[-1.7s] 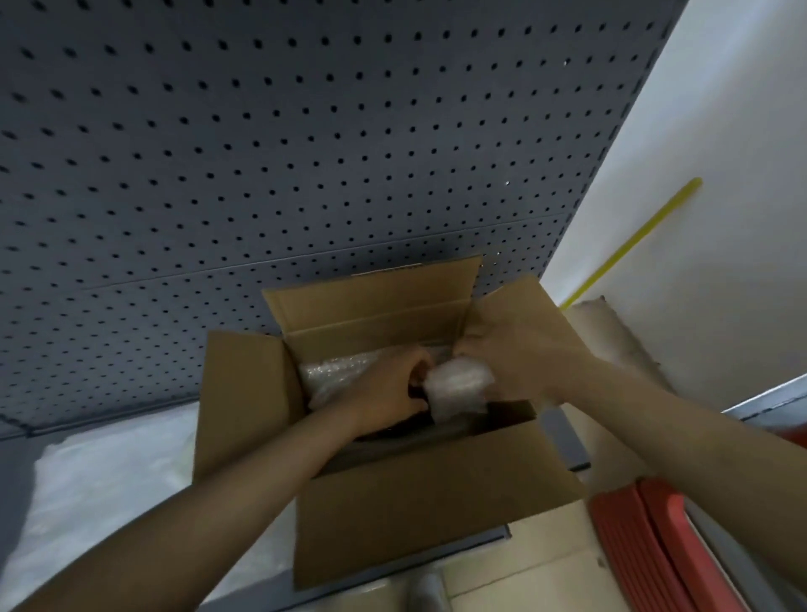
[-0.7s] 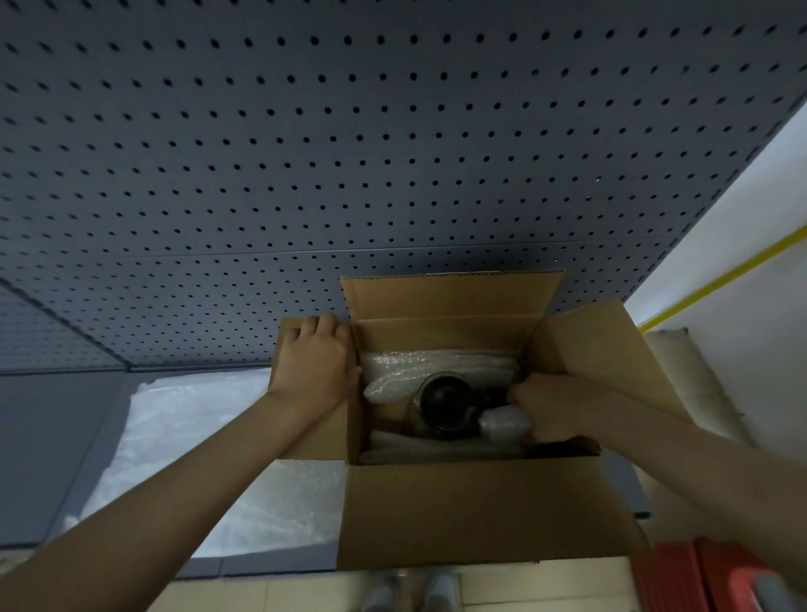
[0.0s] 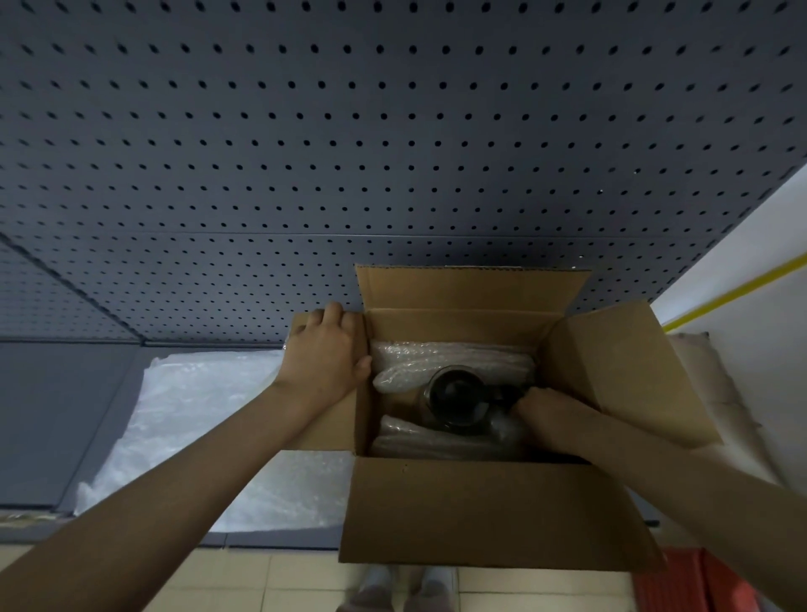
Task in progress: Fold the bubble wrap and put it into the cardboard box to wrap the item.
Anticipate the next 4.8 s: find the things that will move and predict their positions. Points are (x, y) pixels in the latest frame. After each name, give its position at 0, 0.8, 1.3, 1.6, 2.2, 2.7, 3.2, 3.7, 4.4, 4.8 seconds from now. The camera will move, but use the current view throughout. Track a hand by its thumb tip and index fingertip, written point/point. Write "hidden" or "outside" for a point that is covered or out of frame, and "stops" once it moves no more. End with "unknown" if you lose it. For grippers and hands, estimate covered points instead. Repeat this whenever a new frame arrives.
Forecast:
small bubble wrap wad: (507, 430) (535, 428) stops
small folded white foam sheet: hidden (190, 374) (293, 385) (167, 339) (36, 374) (66, 377) (45, 383) (70, 366) (392, 393) (389, 403)
left hand: (371, 353)/(353, 317) (148, 390)/(150, 360) (101, 435)/(111, 413) (100, 415)/(126, 385) (57, 364)/(98, 360) (53, 370)/(107, 358) (67, 366)/(109, 355) (76, 362)/(128, 315) (360, 377)/(366, 327) (354, 392)/(357, 338)
right hand: (516, 420)/(517, 424) (156, 396)/(164, 387) (284, 400)/(329, 398) (191, 395)/(201, 357) (47, 377)/(99, 355) (112, 379)/(104, 360) (100, 379)/(126, 328) (108, 368)/(170, 329) (409, 378)/(422, 363) (401, 376)/(413, 371)

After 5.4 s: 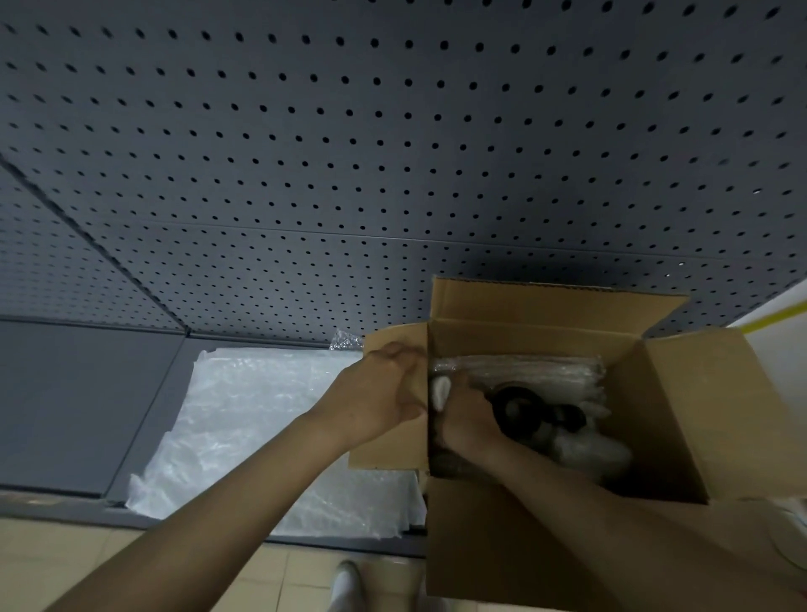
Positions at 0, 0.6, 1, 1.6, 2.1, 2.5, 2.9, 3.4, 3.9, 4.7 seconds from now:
small folded white foam sheet: (440, 396) (441, 421) (444, 416) (439, 416) (458, 423) stops
clear bubble wrap sheet: (366, 486) (366, 486) (366, 486) (366, 486) (366, 486) (366, 486) (366, 486) (305, 432) (104, 411) (120, 412)
left hand: (428, 406)/(433, 348) (429, 403)/(432, 351) (431, 407)/(431, 351) (435, 407)/(438, 352) (387, 387)/(384, 346) (236, 382)/(252, 343) (169, 433)/(192, 400) (179, 455)/(203, 425) (114, 392)/(194, 388) (140, 401)/(181, 395)
right hand: (433, 405)/(440, 394) (436, 432)/(427, 426) (432, 401)/(436, 416) (440, 432)/(431, 434) (437, 352)/(445, 370) (251, 300)/(263, 350) (278, 484)/(315, 435) (326, 465)/(332, 447) (212, 395)/(189, 396) (215, 397)/(247, 360)

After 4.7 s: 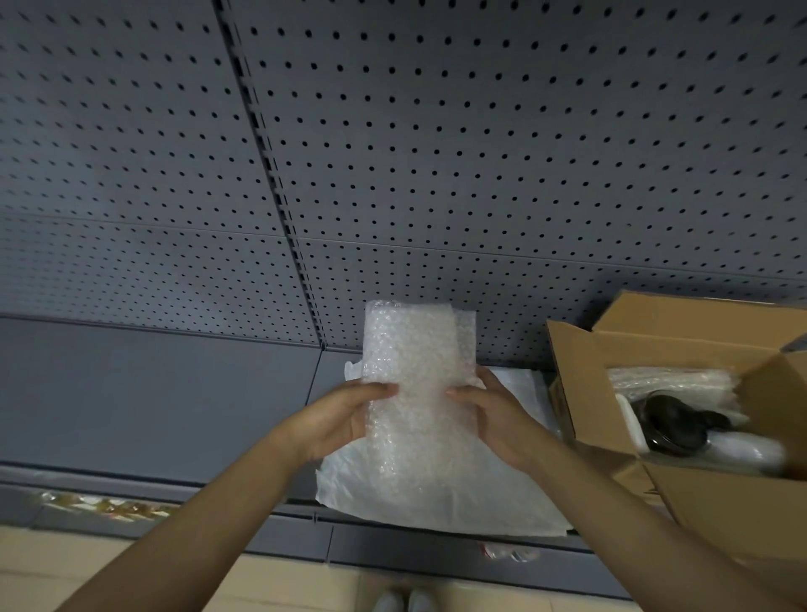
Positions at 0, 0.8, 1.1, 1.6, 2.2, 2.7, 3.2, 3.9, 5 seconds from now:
clear bubble wrap sheet: (420, 394) (426, 398) (423, 398) (430, 402) (568, 379) outside outside (755, 405) (777, 408)
left hand: (398, 391)/(416, 389) (401, 430)/(403, 349) (392, 434)/(396, 358) (407, 392)/(389, 371) (448, 379)/(442, 352) (583, 334)/(571, 317) (633, 379)/(610, 356) (604, 386)/(592, 365) (610, 396)/(594, 375)
right hand: (444, 392)/(449, 363) (447, 389)/(471, 325) (446, 440)/(442, 370) (457, 391)/(456, 358) (587, 374)/(602, 344) outside outside/(786, 367) (736, 393)/(722, 390) (696, 407)/(670, 385)

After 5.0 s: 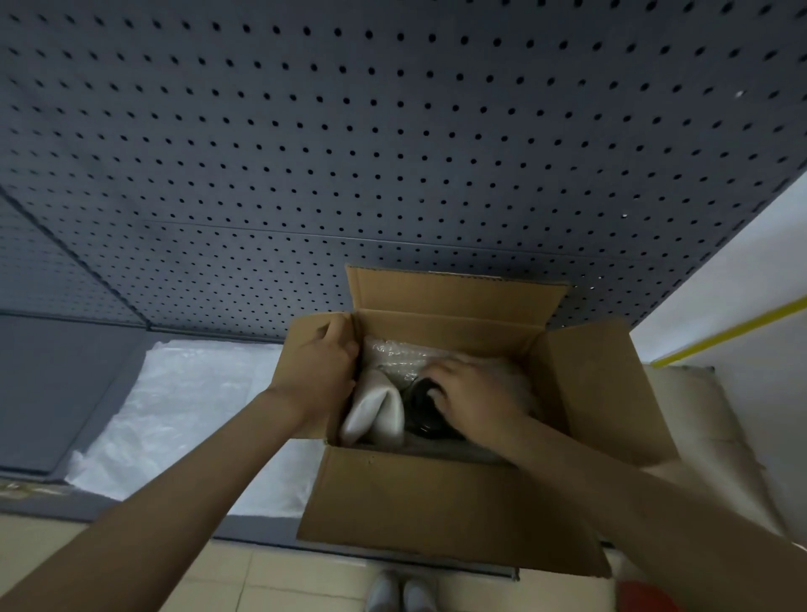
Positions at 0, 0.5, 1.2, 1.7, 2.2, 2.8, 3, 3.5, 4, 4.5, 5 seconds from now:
clear bubble wrap sheet: (517, 385) (517, 385) (517, 385) (517, 385) (501, 386) stops
large white wrapping sheet: (195, 423) (195, 423) (195, 423) (195, 423) (195, 423) (195, 423) (195, 423) (195, 423) (206, 425) (174, 411) (178, 416)
left hand: (354, 377)/(353, 355) (352, 372)/(349, 360) (347, 370)/(352, 351) (356, 376)/(352, 376) (356, 385)/(350, 378) (355, 386)/(350, 365) (328, 354)/(322, 354) (133, 361)/(140, 345) (157, 411)/(177, 398) (98, 406)/(117, 397) (95, 399)/(83, 386)
right hand: (433, 389)/(417, 365) (391, 411)/(353, 415) (350, 422)/(352, 416) (362, 429)/(361, 429) (508, 397)/(505, 395) (510, 390)/(504, 391) (483, 363)/(485, 374) (194, 328)/(188, 336) (247, 426)/(260, 411) (212, 420)/(222, 411) (262, 418)/(292, 415)

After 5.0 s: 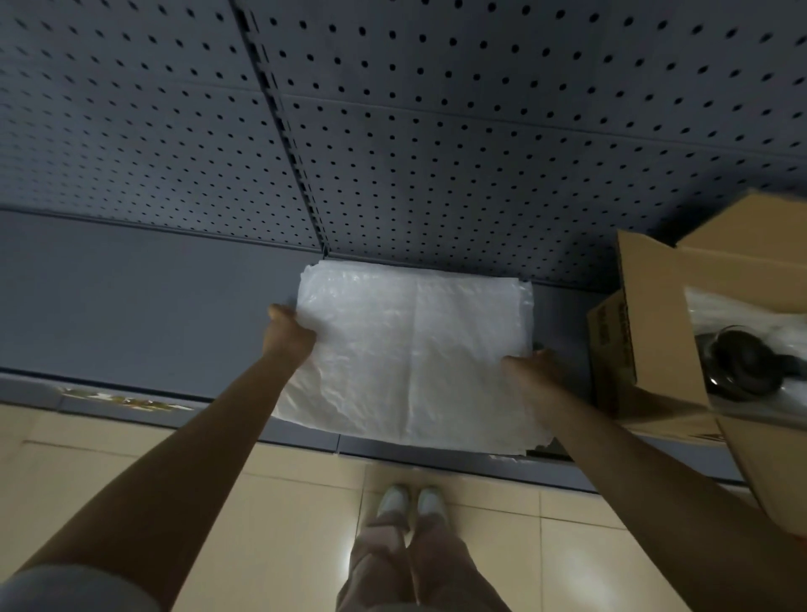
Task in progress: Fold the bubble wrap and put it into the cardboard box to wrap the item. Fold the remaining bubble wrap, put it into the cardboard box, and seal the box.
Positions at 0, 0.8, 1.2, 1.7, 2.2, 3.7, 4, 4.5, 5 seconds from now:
large white wrapping sheet: (414, 357) (375, 342) (365, 340) (411, 392) (370, 402) outside outside outside outside
cardboard box: (712, 360) (712, 360) (712, 360) (712, 360) (712, 360) (712, 360) (712, 360) (712, 360) (737, 362)
left hand: (312, 335)/(289, 319) (391, 290)/(393, 311) (366, 341)/(369, 333) (301, 347)/(322, 348) (275, 289)/(246, 261) (727, 326)/(722, 277) (723, 327)/(724, 282) (692, 337)/(712, 293) (699, 296)/(640, 241)
right hand: (501, 362)/(519, 358) (344, 350)/(366, 318) (438, 340)/(452, 361) (487, 356)/(490, 347) (484, 312)/(490, 278) outside outside outside outside

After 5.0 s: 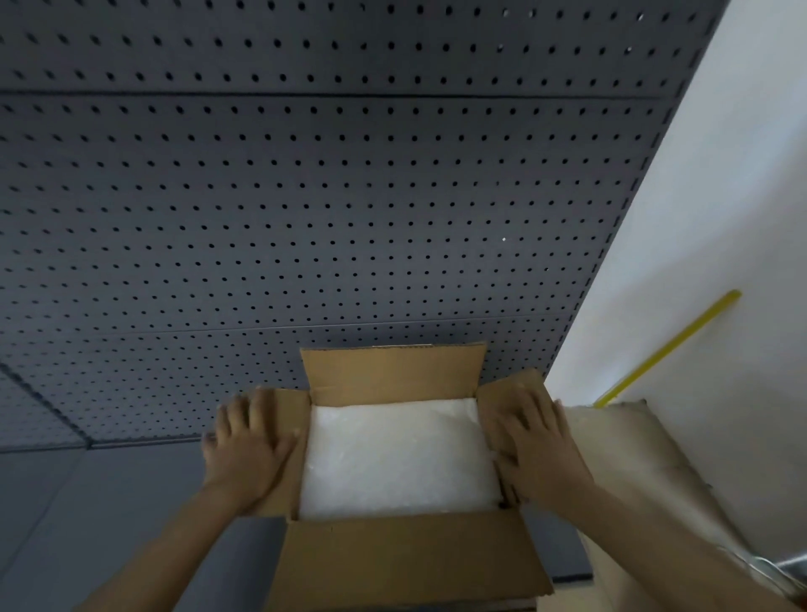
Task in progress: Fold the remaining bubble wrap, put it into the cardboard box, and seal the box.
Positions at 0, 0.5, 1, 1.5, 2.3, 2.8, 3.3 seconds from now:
left hand: (296, 425)/(260, 393) (323, 374)/(294, 348) (340, 461)/(349, 449) (290, 573)/(333, 457) (341, 455)/(317, 393) (348, 444)/(379, 359) (364, 446)/(369, 419)
right hand: (500, 456)/(507, 432) (470, 395)/(476, 418) (494, 455)/(462, 459) (513, 535)/(470, 468) (467, 456)/(478, 389) (459, 464)/(441, 345) (441, 449)/(436, 415)

